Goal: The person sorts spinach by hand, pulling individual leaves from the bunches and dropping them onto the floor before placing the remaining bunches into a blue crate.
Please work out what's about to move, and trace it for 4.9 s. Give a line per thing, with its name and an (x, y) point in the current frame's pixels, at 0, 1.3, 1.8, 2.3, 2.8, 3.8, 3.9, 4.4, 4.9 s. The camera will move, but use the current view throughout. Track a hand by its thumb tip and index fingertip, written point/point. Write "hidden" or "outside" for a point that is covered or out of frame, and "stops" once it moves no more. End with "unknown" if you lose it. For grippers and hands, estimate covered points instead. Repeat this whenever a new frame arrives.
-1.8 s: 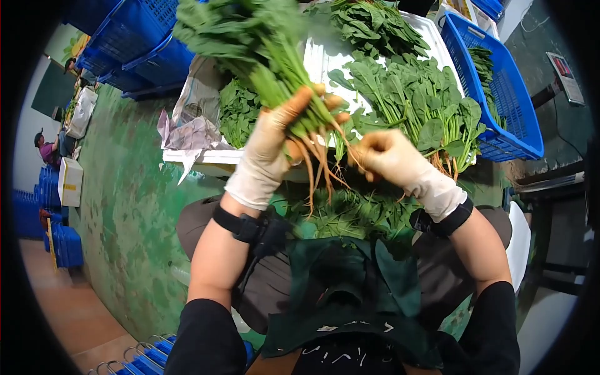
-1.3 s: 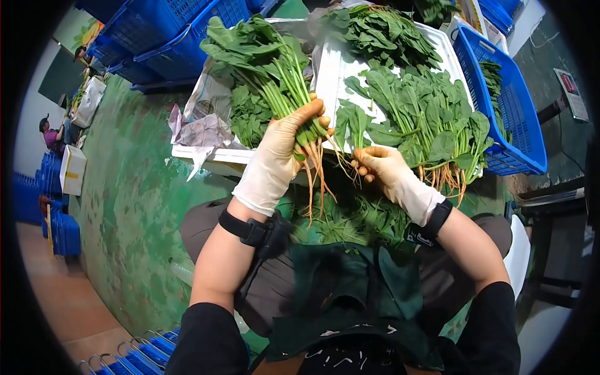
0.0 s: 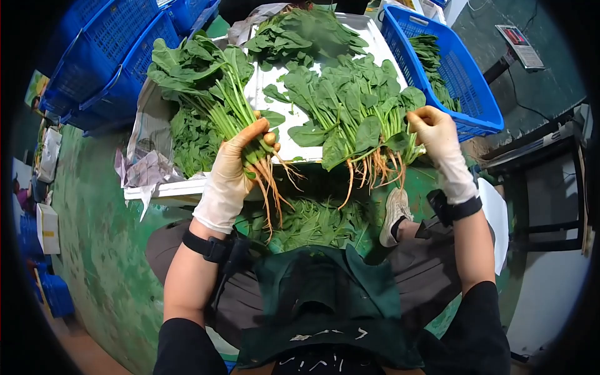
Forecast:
spinach bunch with roots: (228, 111) (287, 109) (303, 103) (288, 103) (273, 104) (266, 100) (269, 100) (264, 104) (281, 97)
left hand: (257, 122)/(259, 113) (324, 143)/(328, 139) (333, 140)/(327, 130) (321, 138)/(314, 126) (308, 134)/(308, 126) (292, 127)/(305, 126) (297, 130)/(304, 125) (276, 132)/(301, 125) (296, 140)/(318, 129)
right hand: (408, 118)/(410, 124) (399, 116)/(393, 129) (344, 145)/(349, 133) (332, 143)/(338, 136) (328, 165)/(334, 145) (319, 157)/(319, 142) (313, 169)/(310, 154) (306, 211)/(311, 209) (308, 160)/(322, 144)

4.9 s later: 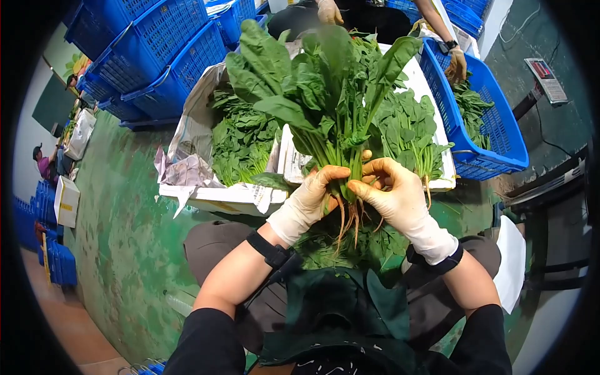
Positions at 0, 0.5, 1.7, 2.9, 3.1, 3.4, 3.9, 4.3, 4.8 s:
spinach bunch with roots: (335, 127) (333, 130) (292, 127) (380, 159) (382, 156) (380, 156) (366, 145) (400, 160) (409, 155)
left hand: (345, 166)/(363, 159) (346, 163)/(358, 165) (299, 151)/(316, 125) (361, 229)/(366, 213) (366, 231)/(368, 222) (368, 232)/(369, 224) (365, 204)/(354, 172) (374, 223)/(361, 169) (380, 228)/(370, 170)
right hand: (354, 186)/(366, 173) (353, 182)/(360, 176) (364, 240)/(374, 229) (355, 205)/(356, 198) (358, 204)/(363, 209) (354, 205)/(361, 209) (346, 205)/(351, 177) (362, 187)/(359, 176) (376, 186)/(365, 181)

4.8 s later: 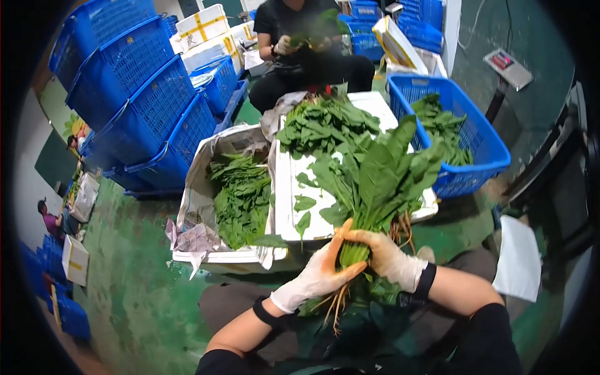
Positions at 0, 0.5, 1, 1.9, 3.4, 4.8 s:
spinach bunch with roots: (373, 202) (444, 198) (545, 114) hidden hidden hidden
second spinach bunch with roots: hidden hidden hidden (353, 200) (353, 200) (323, 214)
left hand: (360, 265)/(344, 221) (355, 263)/(356, 251) (360, 278)/(358, 267) (343, 277)/(341, 266) (337, 306)/(329, 299) (337, 236)/(342, 229)
right hand: (350, 233)/(341, 230) (443, 216)/(427, 203) (528, 121)/(528, 118) (457, 123)/(460, 121) (351, 223)/(362, 213) (353, 243)/(355, 241)

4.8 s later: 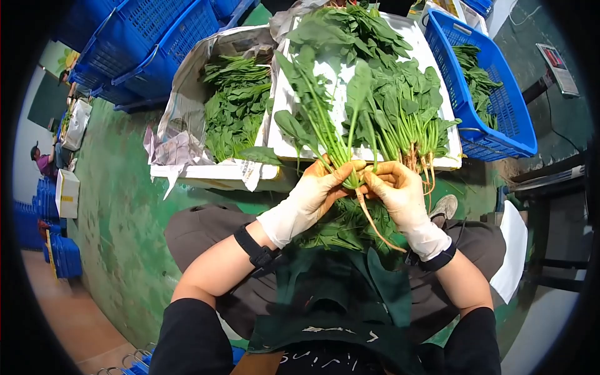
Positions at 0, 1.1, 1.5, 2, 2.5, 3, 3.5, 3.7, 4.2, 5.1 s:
second spinach bunch with roots: (330, 131) (333, 146) (333, 129) (333, 130) (237, 96) (296, 111) (318, 112) (320, 112) (336, 124) (341, 116)
left hand: (348, 163)/(354, 155) (349, 173)/(357, 164) (360, 184)/(355, 165) (356, 180)/(354, 167) (263, 107)/(263, 101) (328, 140)/(336, 136) (353, 151)/(358, 150) (354, 153)/(358, 153) (363, 156)/(368, 154) (361, 151)/(372, 145)
right hand: (367, 178)/(368, 175) (355, 186)/(348, 193) (360, 179)/(364, 172) (367, 167)/(367, 165) (371, 221)/(367, 200) (414, 145)/(423, 150) (405, 157)/(417, 151) (410, 157)/(420, 154) (398, 157)/(400, 156) (368, 175)/(371, 169)

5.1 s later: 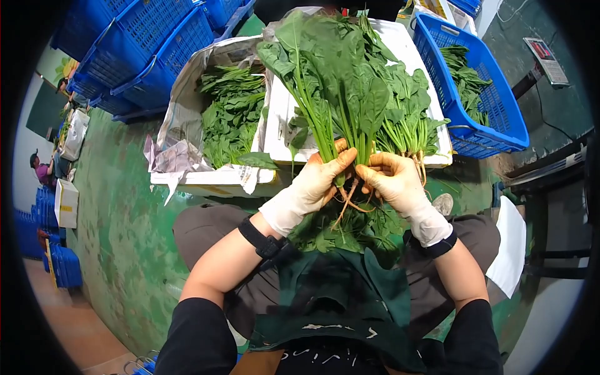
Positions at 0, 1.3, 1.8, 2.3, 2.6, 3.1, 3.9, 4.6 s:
second spinach bunch with roots: (333, 120) (297, 130) (314, 133) (311, 133) (279, 119) (262, 125) (324, 134) (292, 122)
left hand: (350, 150)/(361, 144) (323, 143)/(323, 146) (350, 155)/(350, 146) (338, 152)/(338, 148) (291, 124)/(305, 112) (277, 128)/(291, 130) (346, 157)/(350, 155) (311, 129)/(316, 132)
right hand: (358, 171)/(362, 166) (381, 151)/(389, 154) (358, 174)/(362, 170) (363, 168)/(361, 166) (363, 173)/(355, 184) (334, 178)/(338, 182) (354, 172)/(356, 169) (367, 162)/(381, 159)

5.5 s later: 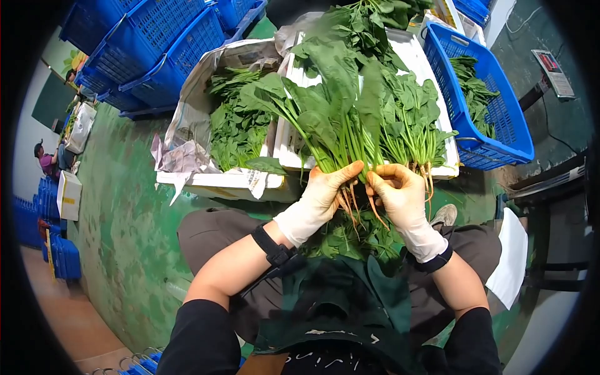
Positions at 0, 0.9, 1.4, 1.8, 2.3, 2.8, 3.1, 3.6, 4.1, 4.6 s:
second spinach bunch with roots: (336, 131) (335, 126) (331, 138) (305, 132) (307, 136) (326, 139) (338, 134) (334, 132) (330, 133) (341, 135)
left hand: (359, 164)/(357, 158) (351, 166)/(358, 158) (349, 168)/(355, 160) (322, 153)/(334, 150) (320, 154)/(329, 152) (354, 167)/(355, 156) (364, 169)/(360, 158) (355, 165)/(355, 155) (351, 163)/(352, 153) (360, 168)/(364, 162)
right hand: (371, 175)/(373, 174) (364, 185)/(361, 183) (354, 194)/(368, 184) (378, 178)/(391, 172) (381, 164)/(388, 161) (372, 178)/(365, 177) (373, 177)/(377, 164) (370, 174)/(369, 168) (361, 185)/(371, 175) (367, 182)/(369, 179)

